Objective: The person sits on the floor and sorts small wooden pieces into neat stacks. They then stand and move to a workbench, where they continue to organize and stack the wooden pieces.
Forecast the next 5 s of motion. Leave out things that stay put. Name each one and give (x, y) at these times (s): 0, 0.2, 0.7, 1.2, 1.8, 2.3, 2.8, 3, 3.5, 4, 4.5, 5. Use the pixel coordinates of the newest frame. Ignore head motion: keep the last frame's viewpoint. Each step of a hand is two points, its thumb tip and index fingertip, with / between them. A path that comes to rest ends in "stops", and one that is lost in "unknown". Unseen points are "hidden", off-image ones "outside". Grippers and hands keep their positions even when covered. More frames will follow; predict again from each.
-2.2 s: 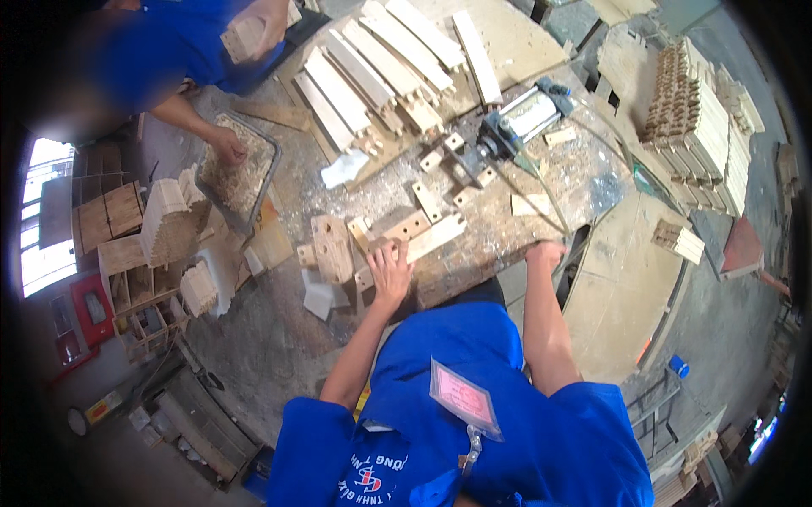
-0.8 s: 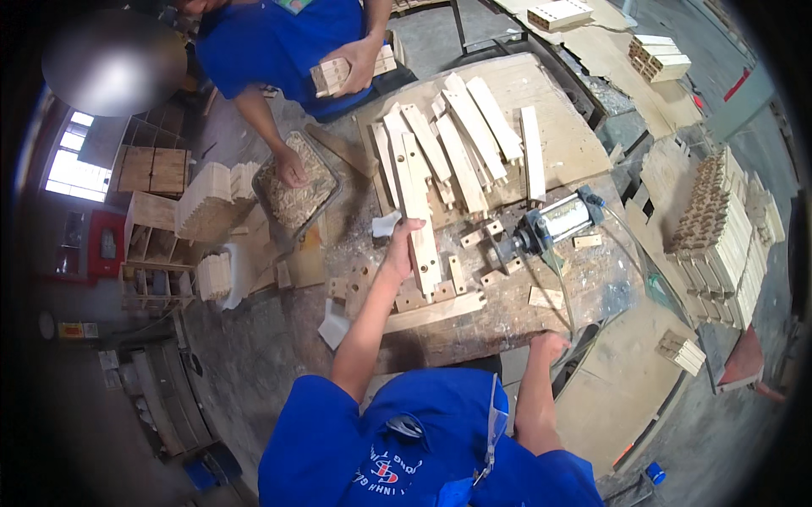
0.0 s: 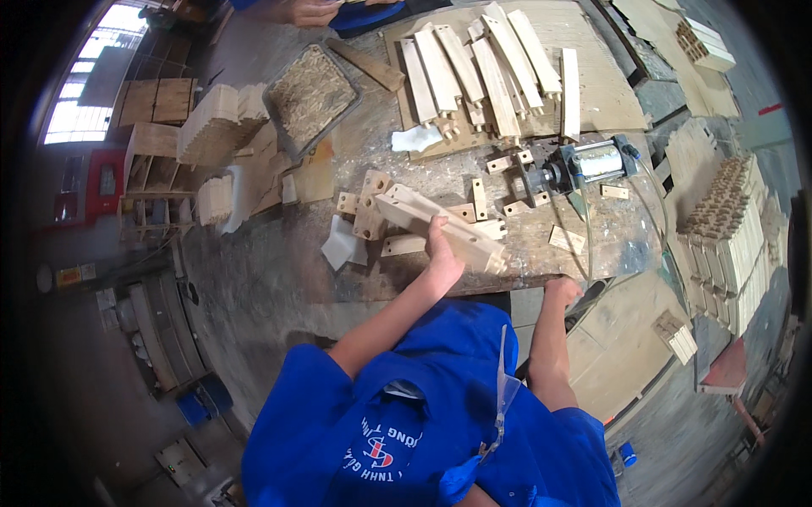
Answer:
pair of light wooden slats with dowels: (441, 229) (452, 222) (432, 162) (469, 187) (452, 186) (457, 187) (452, 187) (446, 179) (467, 204) (475, 180) (451, 175) (454, 187)
left hand: (442, 216)/(453, 216) (441, 209)/(455, 208) (435, 205)/(420, 190) (454, 196)/(460, 168) (443, 191)/(448, 172) (448, 207)/(448, 186) (447, 208)/(444, 182) (439, 198)/(432, 176) (452, 180)/(470, 193) (466, 192)/(461, 175) (434, 199)/(435, 172) (449, 205)/(444, 179)
right hand: (571, 282)/(572, 296) (562, 279)/(580, 292) (581, 284)/(563, 287) (583, 295)/(565, 291) (575, 281)/(570, 290) (584, 286)/(570, 289) (582, 284)/(565, 286) (583, 284)/(564, 285) (561, 275)/(572, 288) (575, 276)/(556, 269) (571, 282)/(555, 274) (572, 283)/(554, 276)

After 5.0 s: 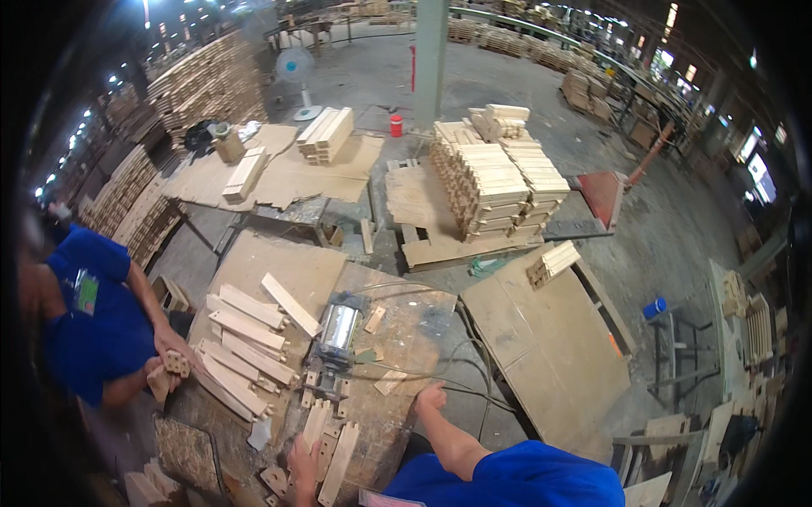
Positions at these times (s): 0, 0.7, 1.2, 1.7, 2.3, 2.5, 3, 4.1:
pair of light wooden slats with dowels: (312, 431) (313, 443) stops
left hand: (322, 443)/(302, 433) (344, 449)/(302, 439) (345, 442)/(305, 433) (345, 444)/(304, 435) (348, 444)/(310, 440) (341, 439)/(300, 432) (349, 440)/(307, 433) (347, 446)/(307, 438)
right hand: (445, 379)/(435, 391) (442, 380)/(439, 389) (439, 383)/(454, 380) (438, 378)/(458, 378) (430, 391)/(441, 380) (431, 390)/(449, 379) (438, 383)/(446, 379) (454, 374)/(449, 389)

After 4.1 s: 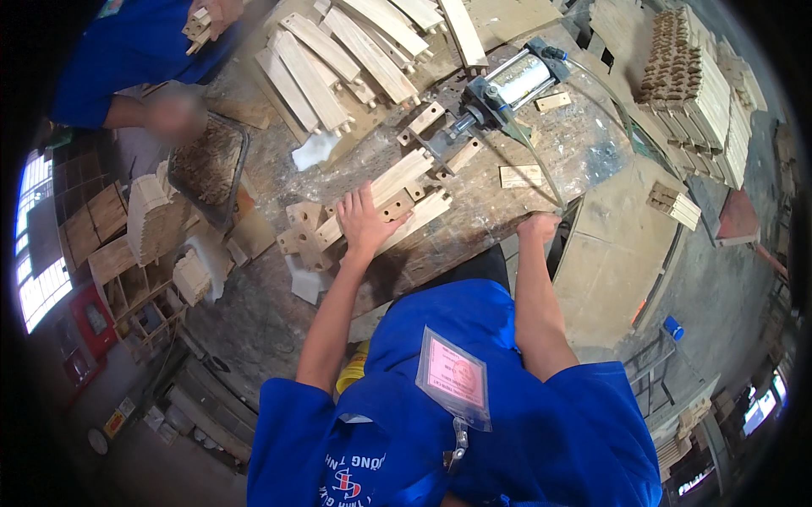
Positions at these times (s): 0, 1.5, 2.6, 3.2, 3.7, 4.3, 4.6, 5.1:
pair of light wooden slats with dowels: (377, 195) (380, 185) (380, 247) (378, 238) (363, 234) (328, 282) (329, 287) (423, 216)
left hand: (410, 214)/(368, 180) (399, 208)/(370, 175) (372, 286)/(334, 260) (382, 289)/(348, 258) (385, 302)/(361, 263) (254, 254)/(296, 253) (256, 262)/(298, 257) (419, 265)/(399, 224)
right hand: (564, 217)/(542, 222) (563, 214)/(542, 219) (561, 214)/(540, 212) (559, 214)/(537, 212) (561, 213)/(539, 213) (532, 208)/(553, 209) (536, 202)/(556, 205) (538, 197)/(558, 204)

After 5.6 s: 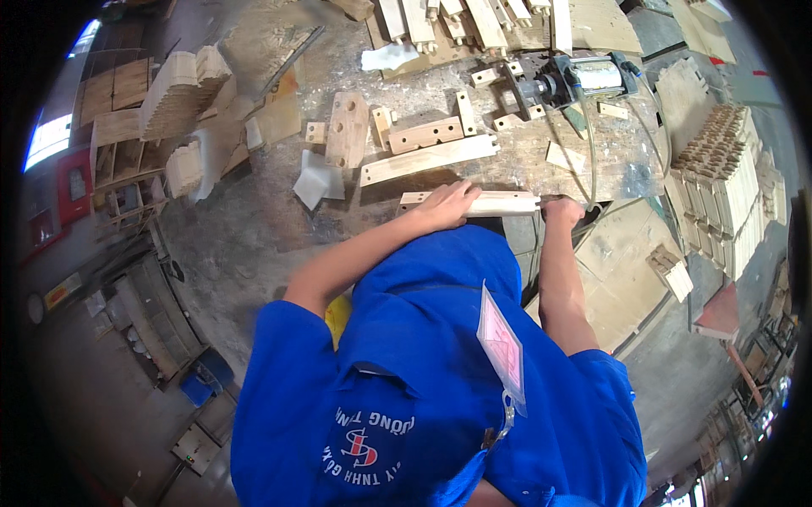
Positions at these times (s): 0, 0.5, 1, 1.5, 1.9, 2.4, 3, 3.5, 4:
left hand: (465, 222)/(480, 190) (395, 222)/(381, 203) (390, 216)/(388, 212) (394, 208)/(390, 222) (390, 205)/(383, 216) (388, 204)/(386, 212) (384, 203)/(373, 203) (404, 206)/(398, 184) (436, 209)/(455, 184)
right hand: (555, 199)/(561, 212) (545, 200)/(565, 212) (552, 198)/(567, 209) (577, 213)/(556, 210) stops

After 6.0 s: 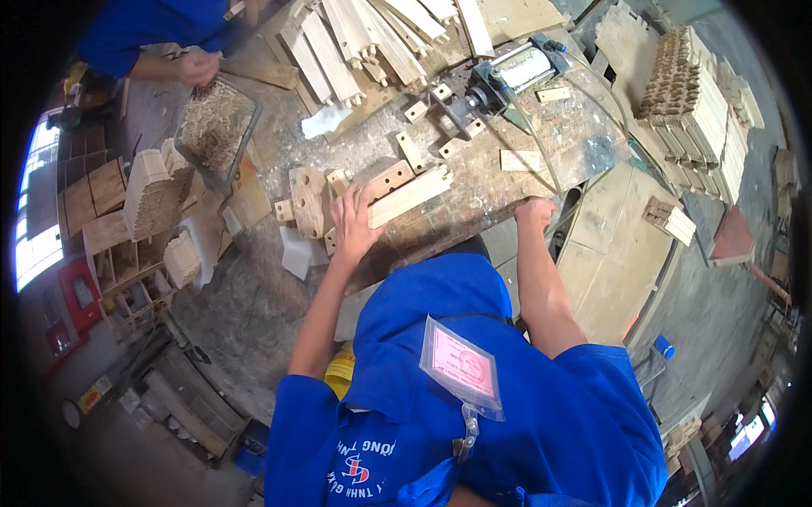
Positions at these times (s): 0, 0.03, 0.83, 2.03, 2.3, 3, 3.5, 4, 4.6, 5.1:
pair of light wooden slats with dowels: hidden hidden hidden (295, 77) (304, 167) (380, 150) (366, 151) (391, 150) (394, 159) (389, 161)
left hand: (381, 225)/(368, 181) (382, 225)/(370, 180) (408, 214)/(384, 161) (284, 82)/(336, 66) (305, 166)/(328, 141) (351, 148)/(372, 155) (358, 132)/(343, 130) (399, 163)/(377, 138) (401, 169)/(379, 154) (392, 175)/(375, 156)
right hand: (558, 209)/(536, 209) (559, 209)/(536, 209) (560, 211)/(538, 214) (530, 206)/(553, 213) (521, 205)/(548, 204) (530, 206)/(536, 203) (536, 197)/(542, 206) (555, 206)/(537, 211) (559, 217)/(538, 222) (560, 215)/(541, 224)

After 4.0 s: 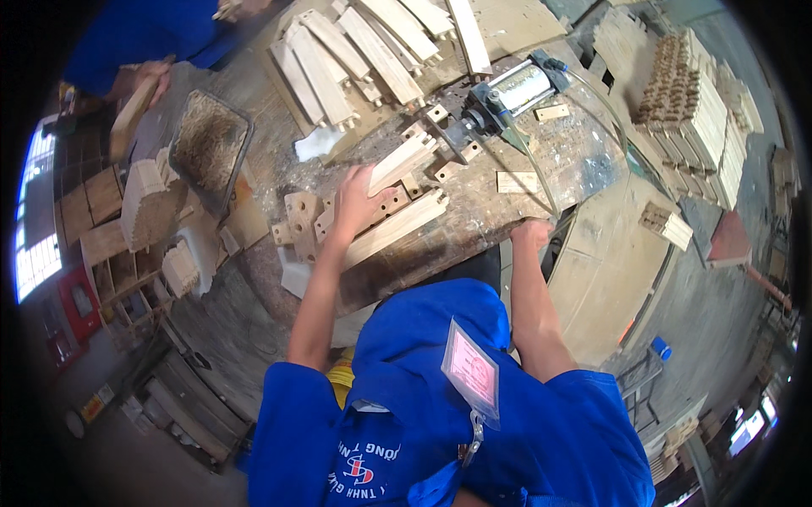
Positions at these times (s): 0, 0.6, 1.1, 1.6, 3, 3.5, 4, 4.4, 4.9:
pair of light wooden slats with dowels: (384, 175) (387, 183) (383, 185) (381, 189) (382, 187) (382, 187) (377, 185) (374, 184) (329, 194)
left hand: (392, 188)/(369, 162) (395, 194)/(372, 178) (386, 199)/(368, 179) (387, 201)/(368, 180) (399, 195)/(374, 173) (401, 194)/(374, 173) (400, 194)/(379, 163) (398, 199)/(379, 160) (349, 244)/(318, 194)
right hand: (549, 221)/(532, 225) (553, 232)/(533, 236) (555, 230)/(535, 238) (546, 223)/(535, 237) (548, 219)/(540, 224) (526, 222)/(536, 226) (522, 218)/(540, 211) (515, 214)/(538, 213) (524, 210)/(543, 219)

